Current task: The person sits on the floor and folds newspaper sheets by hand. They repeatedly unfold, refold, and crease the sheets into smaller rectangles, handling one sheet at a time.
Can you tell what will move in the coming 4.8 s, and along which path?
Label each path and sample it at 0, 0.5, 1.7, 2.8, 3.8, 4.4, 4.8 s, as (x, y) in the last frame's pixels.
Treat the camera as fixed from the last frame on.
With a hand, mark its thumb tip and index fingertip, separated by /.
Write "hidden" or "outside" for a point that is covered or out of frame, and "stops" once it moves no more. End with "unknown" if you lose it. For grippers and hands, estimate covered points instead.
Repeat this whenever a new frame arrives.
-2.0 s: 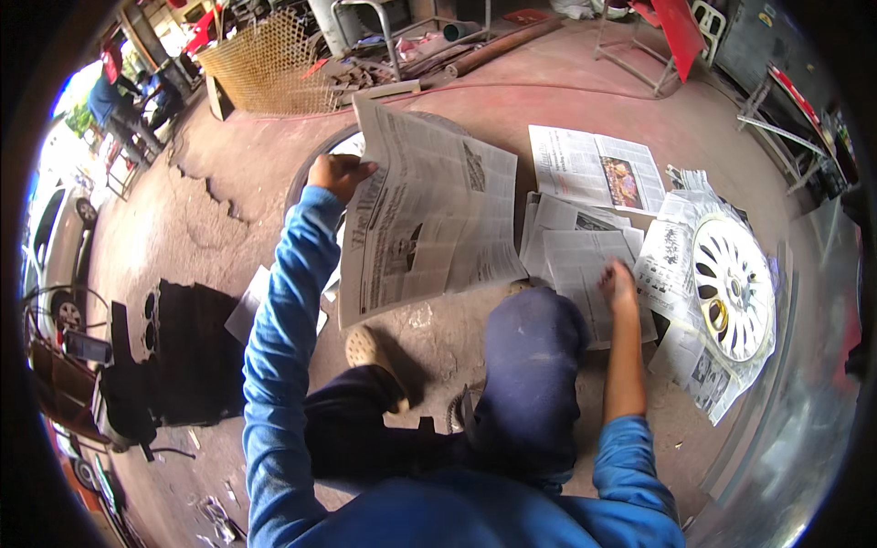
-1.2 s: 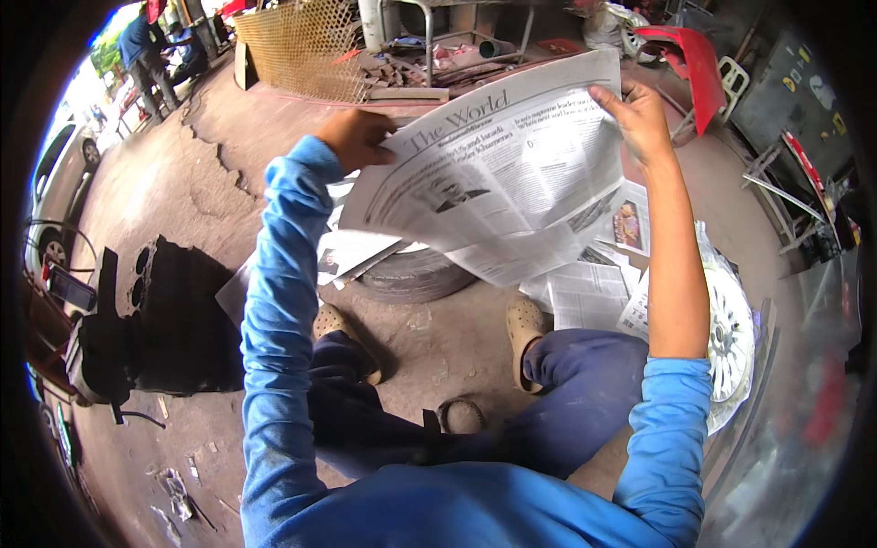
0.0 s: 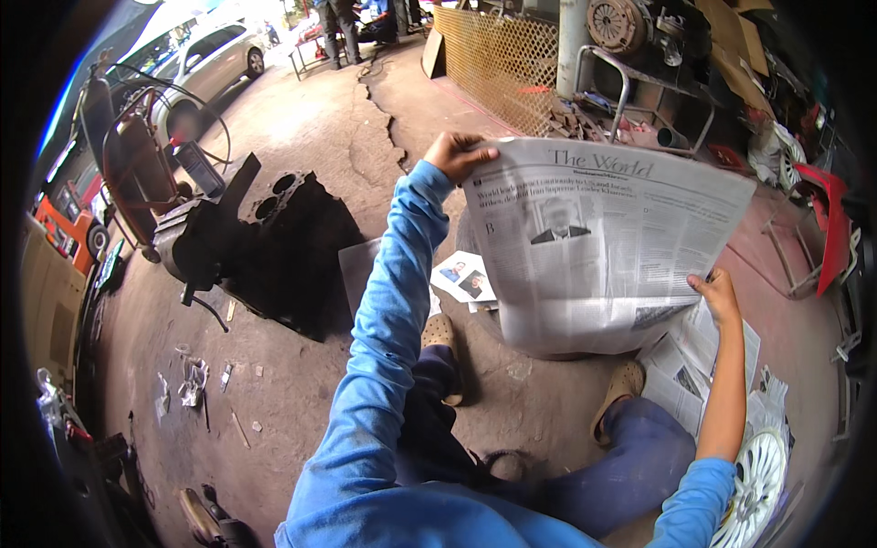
newspaper sheet headed 'The World': (596, 240) (578, 234) (558, 395) (641, 287) (601, 200) (540, 215) (552, 225)
left hand: (497, 153)/(494, 152) (461, 178)/(452, 165) (648, 226)/(636, 181) (560, 149)/(566, 140) (467, 98)/(464, 97) (424, 115)/(422, 113) (425, 116)/(423, 109)
right hand: (689, 278)/(689, 272) (665, 302)/(668, 282) (586, 295)/(617, 245) (764, 239)/(756, 202) (677, 287)/(679, 272) (671, 296)/(676, 288) (674, 296)/(673, 285)

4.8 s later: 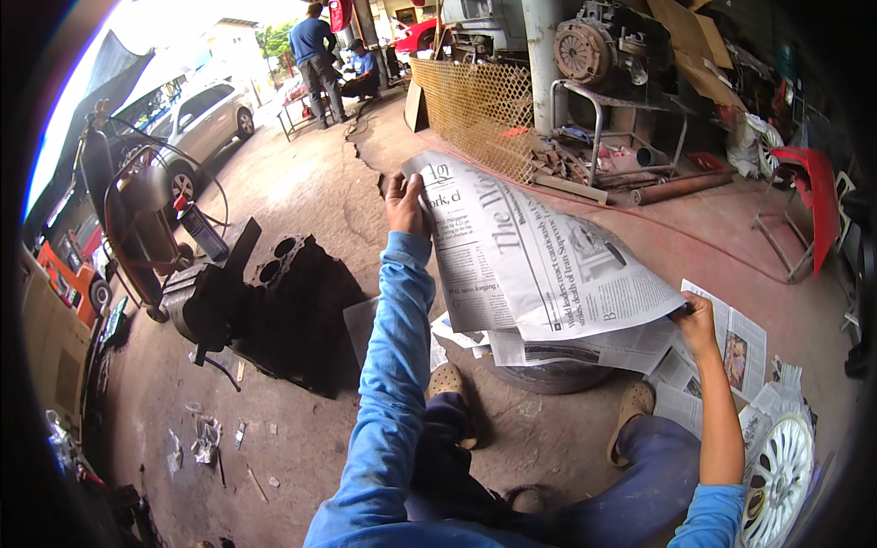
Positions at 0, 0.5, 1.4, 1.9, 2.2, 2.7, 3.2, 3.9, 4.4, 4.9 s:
newspaper sheet headed 'The World': (541, 267) (547, 280) (579, 353) (628, 320) (635, 310) (633, 305) (644, 303) (639, 304) (613, 307) (584, 331)
left hand: (414, 177)/(411, 171) (400, 197)/(395, 182) (620, 255)/(636, 260) (591, 329)/(590, 270) (562, 323)/(575, 270) (557, 309)/(566, 272) (570, 305)/(569, 251) (561, 291)/(557, 279) (540, 277)/(541, 266) (503, 320)/(515, 314)
right hand: (666, 312)/(665, 302) (695, 311)/(683, 296) (595, 344)/(594, 308) (668, 282)/(665, 278) (690, 271)/(683, 269) (695, 279)/(692, 272) (713, 273)/(712, 267) (719, 272)/(715, 263) (736, 262)/(724, 256) (679, 262)/(670, 268)

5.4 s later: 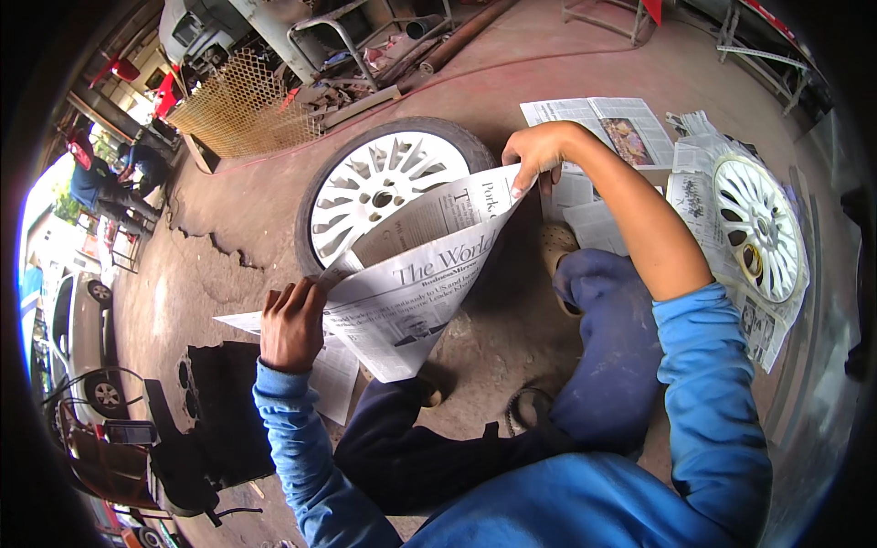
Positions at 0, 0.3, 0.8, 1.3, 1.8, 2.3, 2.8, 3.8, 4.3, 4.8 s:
newspaper sheet headed 'The World': (414, 274) (415, 262) (439, 261) (531, 307) (522, 295) (483, 321) (488, 321) (470, 295) (474, 343) (477, 336)
pleated newspaper sheet with 'Mideast War' headline: hidden hidden hidden hidden hidden hidden (536, 198) (513, 156) (486, 261) (398, 221)
left hand: (319, 301)/(319, 290) (327, 310)/(326, 299) (346, 342)/(351, 316) (422, 397)/(438, 370) (392, 378)/(416, 339) (379, 367)/(383, 354) (395, 388)/(392, 379) (413, 325)/(439, 287) (434, 338)/(474, 282) (414, 332)/(426, 258)
right hand: (520, 193)/(516, 180) (519, 169)/(517, 165) (549, 144)/(539, 131) (675, 215)/(664, 218) (644, 241)/(639, 215) (592, 256)/(589, 244) (520, 185)/(520, 181) (529, 110)/(532, 106) (416, 222)/(406, 208) (412, 252)/(418, 231)

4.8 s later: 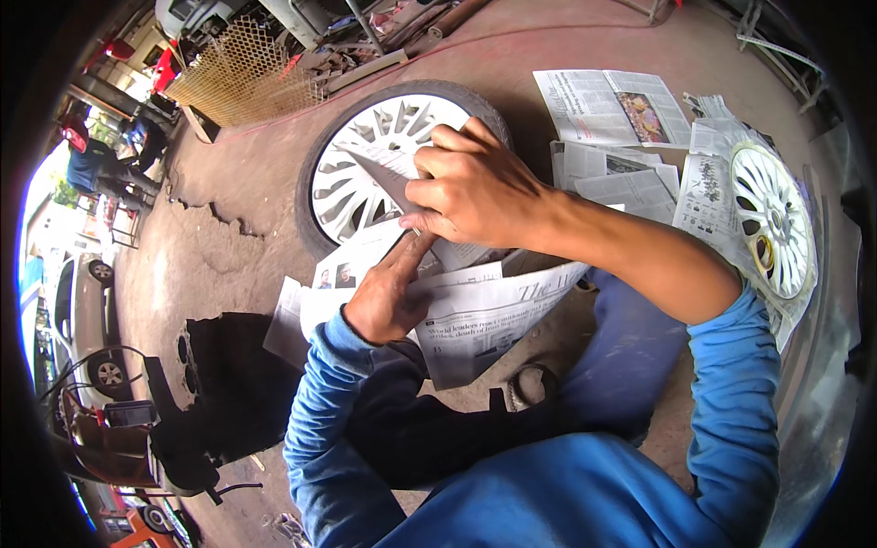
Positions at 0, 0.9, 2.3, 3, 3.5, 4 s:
newspaper sheet headed 'The World': (486, 312) (488, 305) (481, 304) (466, 319) (453, 330) (439, 328)
pleated newspaper sheet with 'Mideast War' headline: (404, 185) (408, 248) (425, 266) (479, 260) (479, 233) (499, 230)
left hand: (419, 305)/(434, 226) (418, 303)/(447, 243) (415, 296)/(457, 264) (415, 302)/(445, 263) (412, 297)/(436, 267) (407, 297)/(434, 268)
right hand: (419, 220)/(427, 197) (442, 237)/(432, 231) (449, 259)/(429, 243) (454, 228)/(442, 229) (487, 174)/(486, 156) (519, 155)/(528, 138)

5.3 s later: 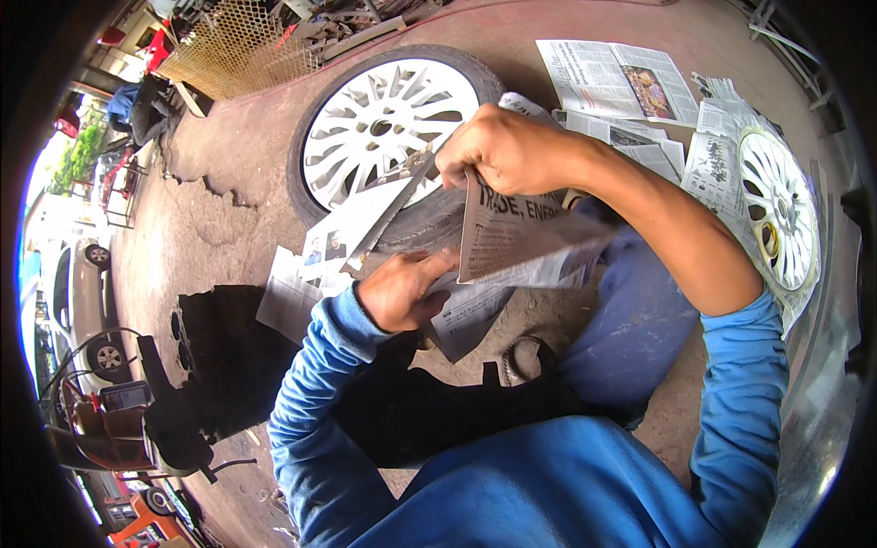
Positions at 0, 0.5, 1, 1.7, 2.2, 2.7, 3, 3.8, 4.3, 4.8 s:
newspaper sheet headed 'The World': (469, 315) (383, 244) (356, 240) (355, 230) (360, 230) (361, 231) (361, 233) (377, 243) (361, 286) (342, 311)
pleated newspaper sheet with 'Mideast War' headline: (521, 236) (339, 130) (313, 128) (308, 114) (317, 117) (319, 118) (323, 119) (333, 123) (346, 180) (353, 197)
left hand: (436, 299)/(469, 257) (325, 226)/(284, 160) (294, 221)/(235, 175) (293, 227)/(237, 181) (297, 226)/(241, 178) (298, 227)/(245, 178) (298, 227)/(246, 177) (315, 231)/(266, 173) (296, 219)/(234, 191) (265, 214)/(243, 191)
right hand: (477, 172)/(463, 179) (494, 153)/(494, 137) (500, 179)/(491, 169) (541, 72)/(526, 58) stops

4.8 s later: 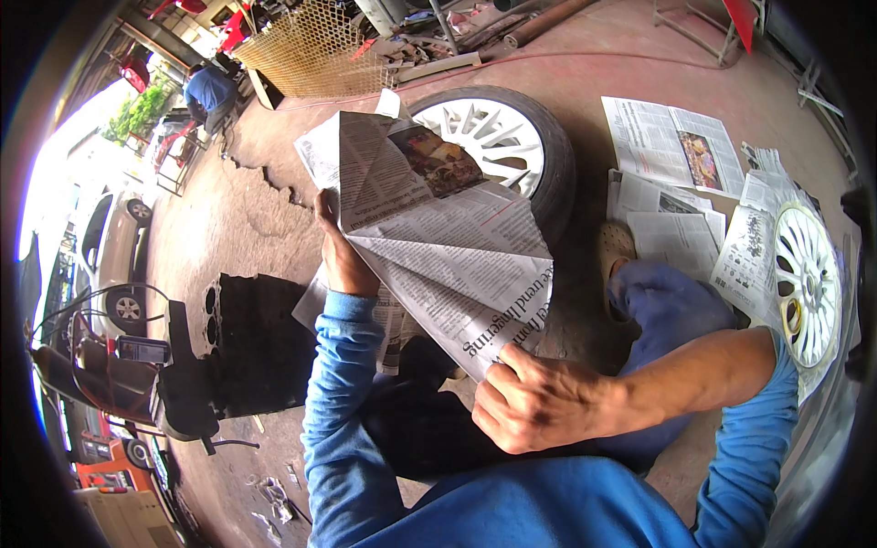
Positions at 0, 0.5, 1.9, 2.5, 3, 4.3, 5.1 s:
newspaper sheet headed 'The World': (395, 326) (390, 329) (585, 332) (590, 301) (593, 306) (599, 302) (536, 242)
pleated newspaper sheet with 'Mideast War' headline: (432, 226) (426, 223) (626, 227) (647, 193) (646, 197) (650, 205) (644, 229)
left hand: (341, 221)/(321, 194) (370, 228)/(321, 192) (545, 394)/(596, 384) (541, 381)/(590, 369) (544, 375)/(588, 367) (529, 367)/(575, 357) (472, 287)/(492, 248)
right hand: (505, 407)/(511, 399) (492, 390)/(503, 382) (674, 163)/(671, 158) (676, 176)/(666, 170) (674, 180)/(664, 171) (670, 186)/(655, 177) (688, 171)/(672, 157)

